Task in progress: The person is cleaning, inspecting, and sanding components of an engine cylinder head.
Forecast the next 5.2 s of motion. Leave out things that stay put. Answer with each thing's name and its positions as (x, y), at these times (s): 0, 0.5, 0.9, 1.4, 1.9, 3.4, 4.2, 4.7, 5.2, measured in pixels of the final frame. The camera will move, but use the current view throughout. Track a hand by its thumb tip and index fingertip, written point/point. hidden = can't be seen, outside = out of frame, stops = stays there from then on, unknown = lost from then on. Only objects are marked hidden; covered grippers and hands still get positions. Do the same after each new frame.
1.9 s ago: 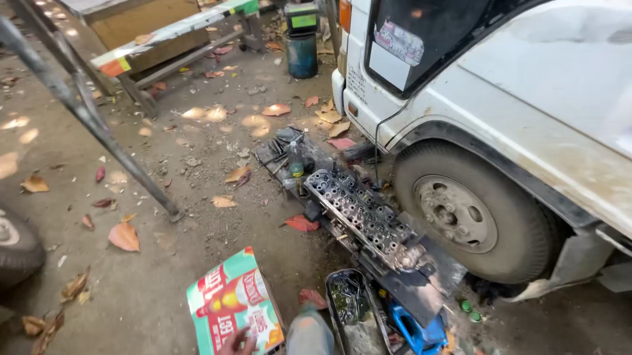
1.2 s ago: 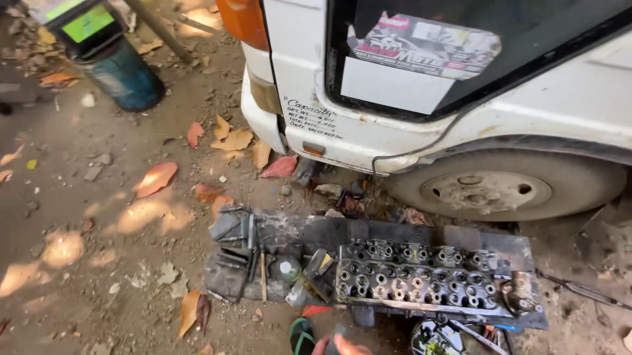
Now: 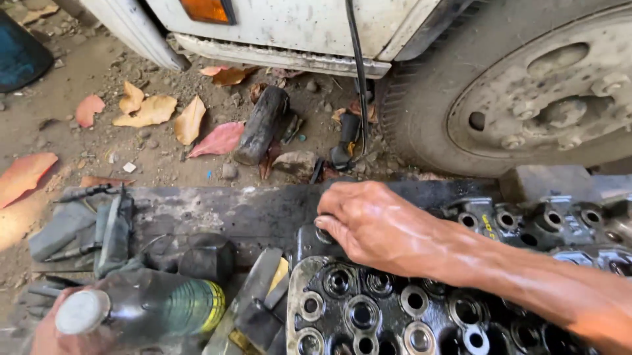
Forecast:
grey-green rag: (128, 271) outside stops
dark cylindrical metal rod: (324, 234) (336, 263) (345, 271) (355, 281) (359, 282) (354, 277) (344, 287) stops
left hand: (87, 321)/(88, 296) outside (329, 292)/(336, 270) (347, 278)/(355, 273) (341, 272)/(349, 277) (333, 262)/(340, 264) (321, 281)/(336, 282) (318, 277)/(331, 275) (321, 269)/(332, 273)
right hand: (325, 226)/(332, 227) (338, 253)/(338, 247) (363, 278)/(351, 266) (375, 283)/(365, 283) (374, 268)/(370, 279) (371, 267)/(367, 269) (370, 279)/(352, 273) (370, 274)/(358, 262) (364, 280)/(354, 284)

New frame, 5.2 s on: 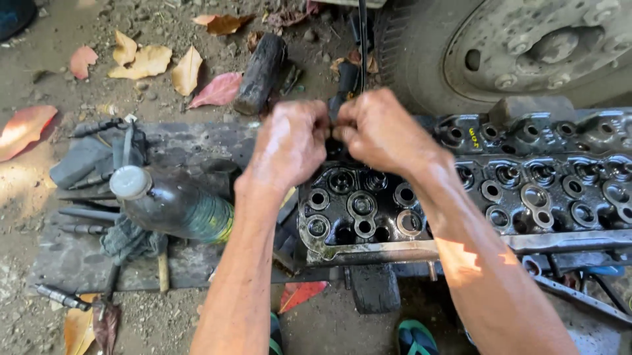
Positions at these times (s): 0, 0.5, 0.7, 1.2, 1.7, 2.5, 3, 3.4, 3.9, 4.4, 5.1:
clear plastic bottle with white cap: (176, 205) (176, 205) (176, 205) (176, 205) (176, 205) (176, 205) (186, 208) (240, 209) (274, 185) (265, 194) (165, 225)
dark cylindrical metal rod: (333, 138) (333, 126) (332, 143) (335, 123) (331, 134) (335, 135) (338, 135) (335, 151) (340, 147) (336, 144) (332, 153)
left hand: (317, 125)/(324, 128) (318, 114)/(327, 120) (315, 130)/(320, 134) (312, 112)/(321, 116) (310, 124)/(317, 123) (131, 149)/(76, 128) (237, 223)/(166, 206) (251, 252)/(227, 174) (235, 221)/(232, 179) (226, 228)/(228, 177) (218, 239)/(151, 203)
right hand: (348, 130)/(340, 135) (349, 118)/(340, 123) (346, 139)/(339, 142) (352, 115)/(337, 114) (344, 124)/(340, 124) (332, 128)/(333, 135) (332, 117)/(336, 129) (336, 140)/(339, 145) (343, 149)/(342, 140) (338, 140)/(338, 134) (335, 144)/(330, 144)

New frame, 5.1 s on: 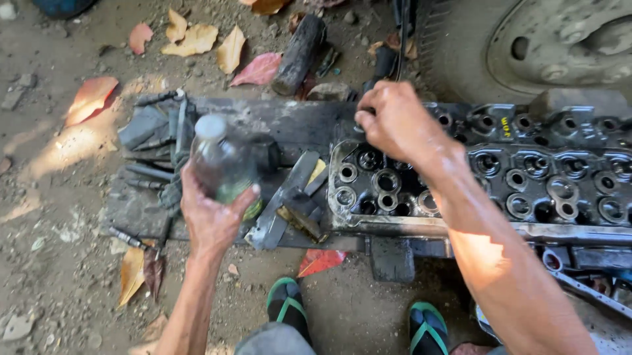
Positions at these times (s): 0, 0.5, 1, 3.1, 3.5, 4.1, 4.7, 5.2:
clear plastic bottle with white cap: (223, 168) (212, 185) (197, 176) stops
dark cylindrical metal rod: (362, 120) (368, 107) (359, 120) hidden hidden hidden hidden (350, 96)
left hand: (259, 189)/(207, 154) (244, 212)/(197, 179) outside unknown
right hand: (366, 112)/(361, 112) (372, 95)/(372, 87) (362, 103)/(358, 108) unknown

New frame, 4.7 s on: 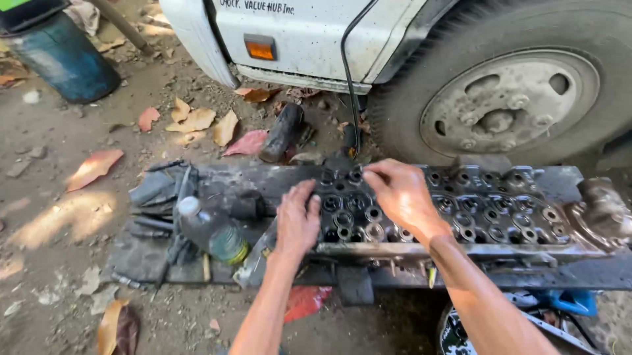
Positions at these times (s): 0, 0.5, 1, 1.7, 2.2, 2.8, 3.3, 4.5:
left hand: (317, 199)/(315, 184) (328, 191)/(322, 170) (324, 194)/(327, 164) (326, 190)/(326, 163) (322, 191)/(323, 162) (324, 190)/(324, 163) (320, 185)/(325, 162) (317, 179)/(327, 168)
right hand: (364, 176)/(362, 175) (338, 151)/(336, 151) (332, 152)/(332, 152) (331, 162)/(329, 163) (328, 162)/(332, 165) (325, 161)/(331, 166) (328, 145)/(332, 149) (327, 161)/(330, 167)

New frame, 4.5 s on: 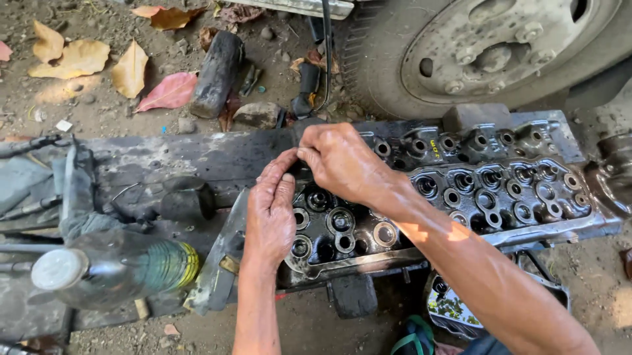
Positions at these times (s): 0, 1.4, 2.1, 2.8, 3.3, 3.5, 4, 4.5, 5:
dark cylindrical metal rod: (300, 163) (308, 150) (304, 158) (302, 160) (303, 155) (306, 155) stops
right hand: (302, 153)/(307, 161) (311, 131)/(314, 138) (303, 147)/(307, 154) (304, 147)/(310, 156) (306, 151)/(297, 137) (306, 140)/(309, 144) (313, 135)/(310, 139) (312, 150)/(311, 155) (312, 143)/(310, 144)

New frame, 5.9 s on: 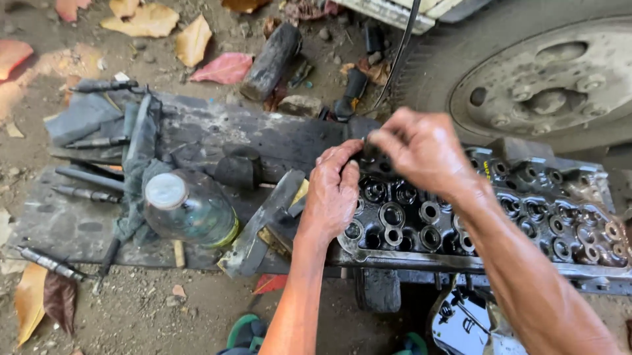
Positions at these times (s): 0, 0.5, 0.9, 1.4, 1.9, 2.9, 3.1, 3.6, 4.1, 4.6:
dark cylindrical metal rod: (371, 150) (365, 154) (368, 151) (366, 154) (364, 156) (380, 140) (368, 151) (367, 155) (383, 139) (369, 155)
right hand: (376, 141)/(382, 140) (369, 143)/(377, 155) (373, 136)/(385, 149) (368, 141)/(379, 154) (365, 142)/(378, 155) (391, 114)/(411, 137) (368, 140)/(384, 153) (368, 142)/(374, 154) (394, 109)/(414, 132) (373, 144)/(379, 151)

